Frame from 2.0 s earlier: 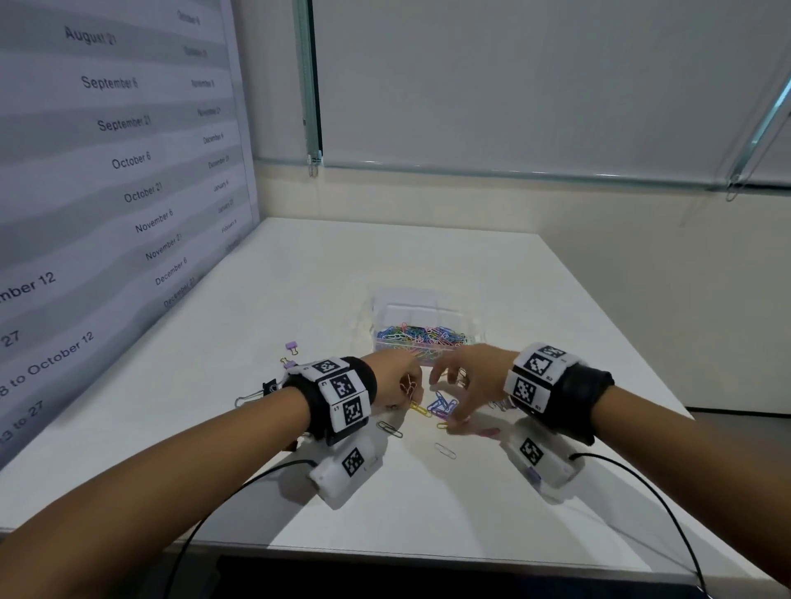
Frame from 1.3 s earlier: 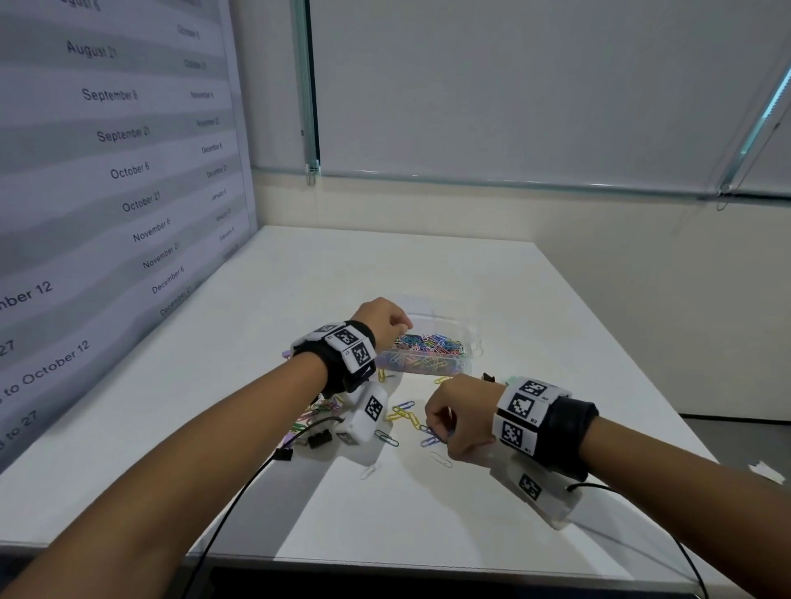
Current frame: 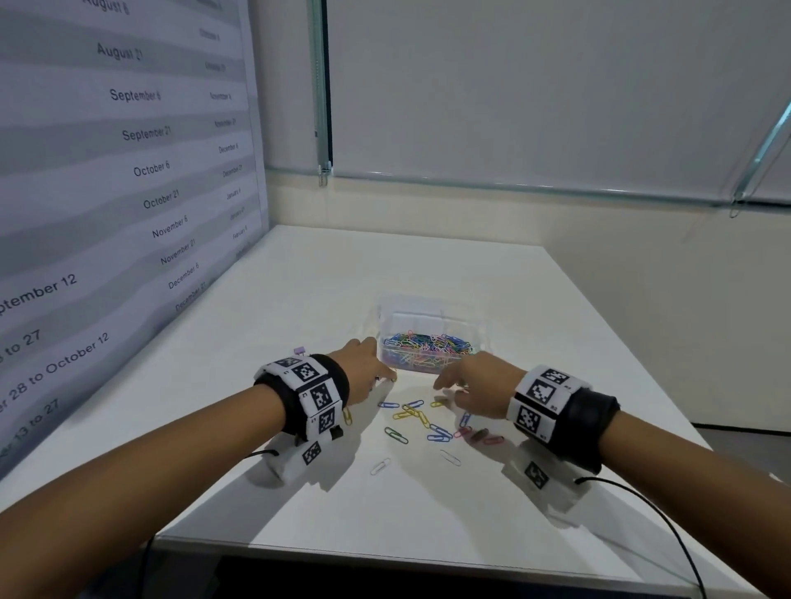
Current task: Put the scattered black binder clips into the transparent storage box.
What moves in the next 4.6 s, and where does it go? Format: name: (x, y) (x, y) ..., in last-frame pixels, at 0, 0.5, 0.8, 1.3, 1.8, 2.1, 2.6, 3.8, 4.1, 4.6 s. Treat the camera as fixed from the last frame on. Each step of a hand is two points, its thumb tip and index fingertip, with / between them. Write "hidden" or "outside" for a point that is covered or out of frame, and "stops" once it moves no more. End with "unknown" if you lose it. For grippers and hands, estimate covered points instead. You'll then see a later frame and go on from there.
bunch of colored paper clips: (424, 421) (424, 421) (454, 434) (465, 435) (471, 437) (475, 437) (463, 441) (434, 434) stops
small black binder clip: hidden (475, 410) (480, 415) (488, 422) (492, 404) (493, 406) (482, 401) hidden hidden hidden
left hand: (369, 378)/(398, 375) (412, 389)/(438, 383) (437, 402)/(463, 406) (447, 406)/(461, 403) (451, 415)/(476, 410) (457, 420)/(480, 410) (451, 421)/(465, 419) (384, 468)/(396, 406) (422, 438)/(427, 416) (396, 437)/(400, 422)
right hand: (443, 392)/(434, 386) (486, 389)/(465, 393) (471, 419)/(480, 408) (484, 411)/(479, 407) (518, 392)/(501, 405) (518, 403)/(507, 417) (509, 394)/(474, 398) (498, 483)/(460, 418) (452, 446)/(435, 413) (504, 477)/(514, 467)

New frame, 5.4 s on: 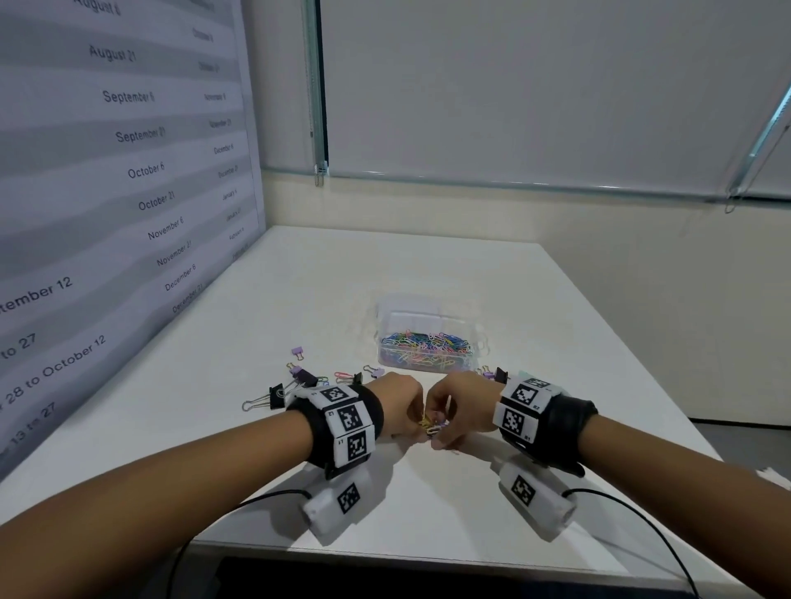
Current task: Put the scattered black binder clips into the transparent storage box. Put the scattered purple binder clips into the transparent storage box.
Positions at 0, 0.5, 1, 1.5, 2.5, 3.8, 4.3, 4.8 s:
bunch of colored paper clips: (430, 426) (443, 374) hidden hidden hidden hidden hidden hidden
small bunch of red paper clips: hidden (449, 428) (449, 428) (445, 428) (460, 431) (452, 340) hidden hidden
left hand: (424, 434)/(415, 417) (426, 436)/(414, 412) (414, 435)/(420, 402) (409, 425)/(425, 416) (396, 402)/(404, 411) (412, 410)/(413, 411) (394, 416)/(399, 413) (382, 434)/(381, 412)
right hand: (433, 446)/(437, 426) (450, 380)/(449, 376) (461, 338)/(448, 332) (438, 453)/(437, 422) (460, 430)/(454, 425) (452, 346)/(446, 339) (478, 435)/(478, 430) (428, 449)/(428, 426)

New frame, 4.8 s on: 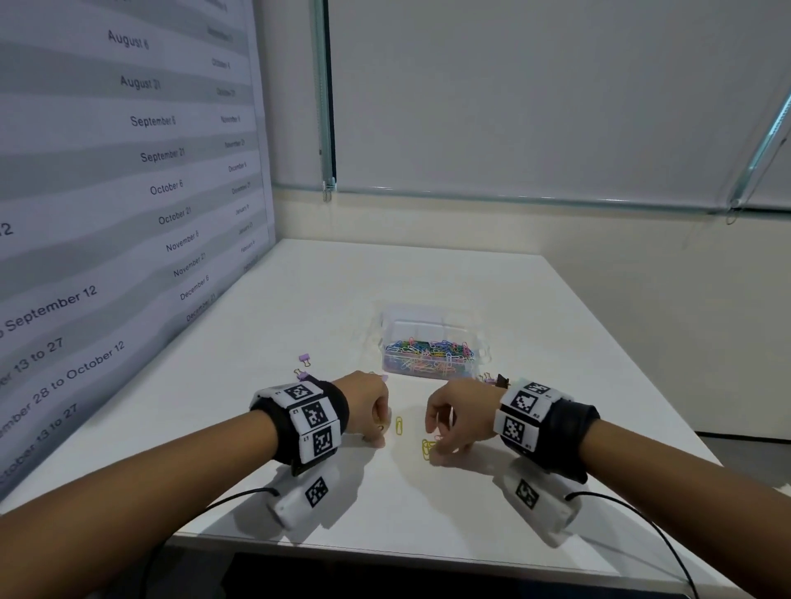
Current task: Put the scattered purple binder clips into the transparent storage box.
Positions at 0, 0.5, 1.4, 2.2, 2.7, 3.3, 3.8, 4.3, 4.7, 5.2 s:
transparent storage box: (429, 352) (429, 352) (429, 352) (422, 353) (436, 383) (433, 379) (405, 375) (408, 365) (415, 355) (415, 355)
large black binder clip: hidden hidden hidden hidden hidden (345, 420) (357, 428) (367, 440) stops
mint green binder clip: (527, 384) (527, 384) hidden hidden hidden (528, 405) hidden hidden hidden (526, 406)
left hand: (385, 438)/(385, 416) (386, 429)/(391, 433) (400, 422)/(400, 420) (390, 418)/(390, 423) (422, 358)/(432, 354) (376, 377)/(389, 369) (351, 462)/(370, 408) (339, 417)/(345, 388) (323, 409)/(319, 393) (320, 418)/(327, 406)
right hand: (429, 451)/(429, 430) (439, 452)/(429, 451) (444, 452)/(436, 450) (442, 364)/(454, 375) (468, 380)/(444, 384) (528, 424)/(508, 403) (436, 420)/(428, 409) (434, 384)/(431, 380) (357, 410)/(361, 383) (355, 409)/(354, 405)

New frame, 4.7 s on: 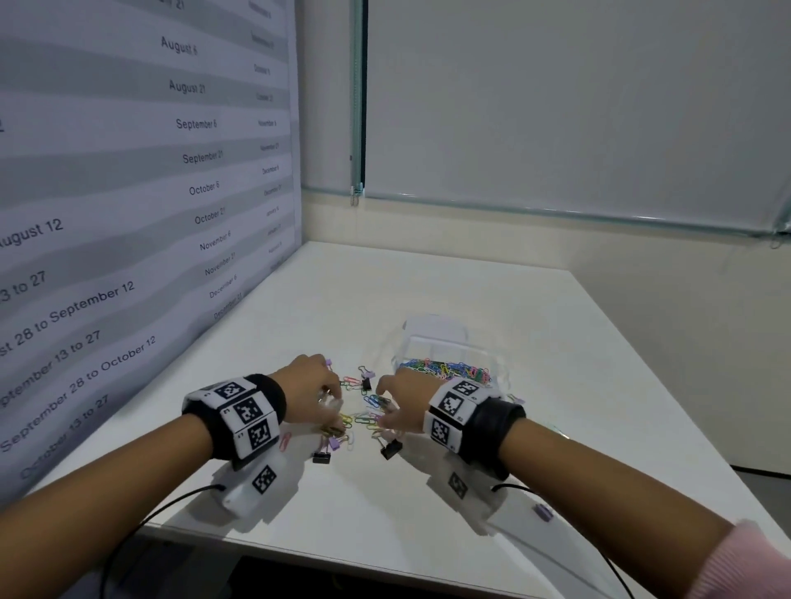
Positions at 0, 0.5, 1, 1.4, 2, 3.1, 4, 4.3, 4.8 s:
large black binder clip: (391, 448) (391, 448) (391, 448) (391, 448) (391, 448) (391, 448) (391, 448) (397, 451) (416, 429)
left hand: (344, 418)/(341, 400) (341, 426)/(347, 414) (370, 390)/(374, 386) (429, 355)/(437, 354) (331, 383)/(331, 374) (371, 408)/(377, 403) (325, 427)/(325, 411) (280, 433)/(310, 432) (302, 434)/(295, 428)
right hand: (378, 420)/(383, 393) (376, 419)/(375, 415) (457, 371)/(446, 374) (441, 382)/(444, 375) (376, 388)/(372, 380) (398, 383)/(397, 388) (358, 449)/(353, 445) (385, 439)/(379, 434) (444, 350)/(435, 350)

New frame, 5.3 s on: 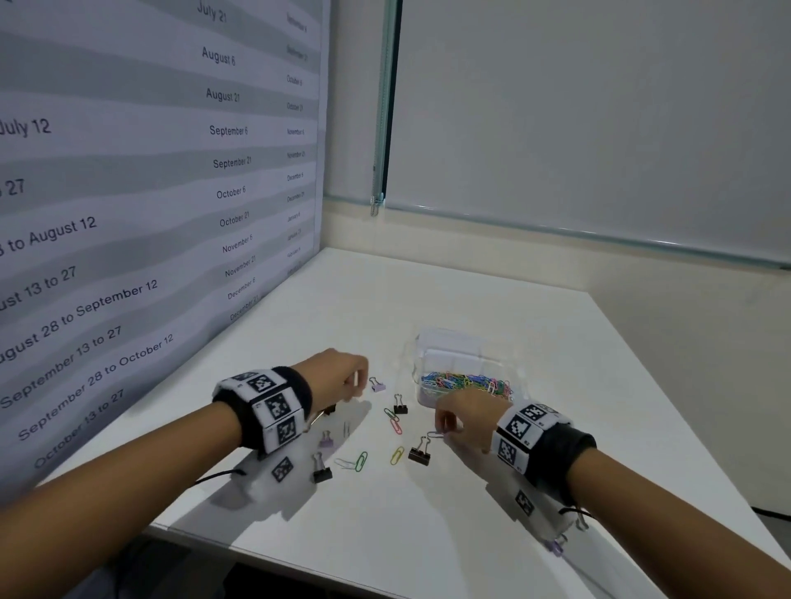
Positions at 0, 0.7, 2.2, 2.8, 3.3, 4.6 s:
left hand: (360, 388)/(359, 391) (440, 352)/(458, 359) (375, 461)/(374, 447) (375, 451)/(373, 446) (387, 443)/(394, 434) (372, 434)/(372, 435)
right hand: (446, 430)/(439, 428) (498, 373)/(493, 370) (399, 443)/(394, 440) (410, 446)/(406, 445) (417, 455)/(411, 452) (421, 465)/(420, 469)

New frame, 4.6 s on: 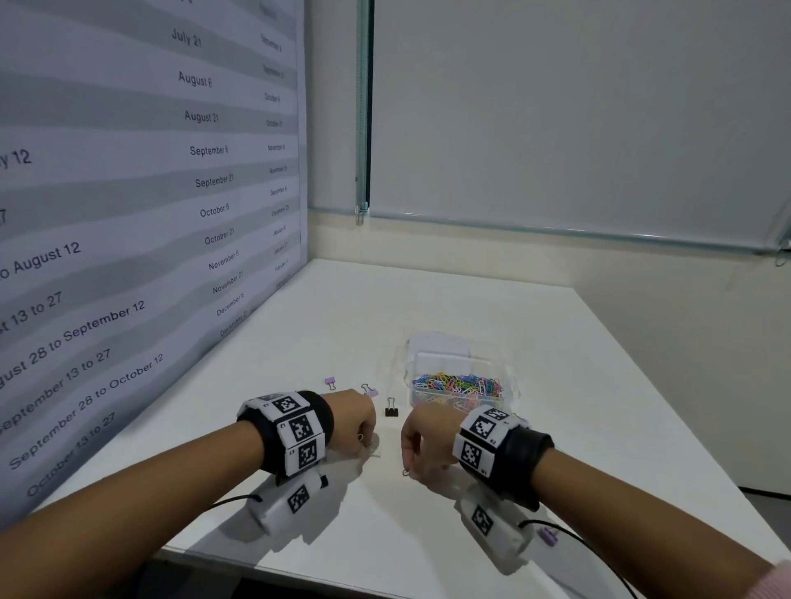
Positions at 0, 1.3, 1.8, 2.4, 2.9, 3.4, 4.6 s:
purple binder clip: (330, 382) (330, 382) (330, 382) (330, 382) (345, 408) hidden hidden
black binder clip: (318, 482) (318, 482) (318, 482) (318, 482) (318, 482) (353, 474) (381, 474)
large black binder clip: hidden hidden (292, 431) (358, 443) (358, 443) (375, 441) (376, 445)
large black binder clip: hidden (451, 468) (451, 468) (451, 468) (451, 468) (401, 462) (418, 466)
mint green binder clip: hidden (491, 446) (467, 459) (467, 459) (467, 459) (427, 441) (429, 445)
left hand: (367, 440)/(367, 441) (425, 428)/(434, 417) (327, 435)/(325, 396) (339, 393)/(341, 366) (344, 466)/(362, 401) (367, 462)/(376, 416) (344, 507)/(370, 415)
right hand: (416, 467)/(415, 471) (481, 463)/(471, 429) (497, 443)/(498, 413) (514, 493)/(490, 440) (525, 510)/(505, 464) (440, 461)/(427, 425) (539, 556)/(491, 465)

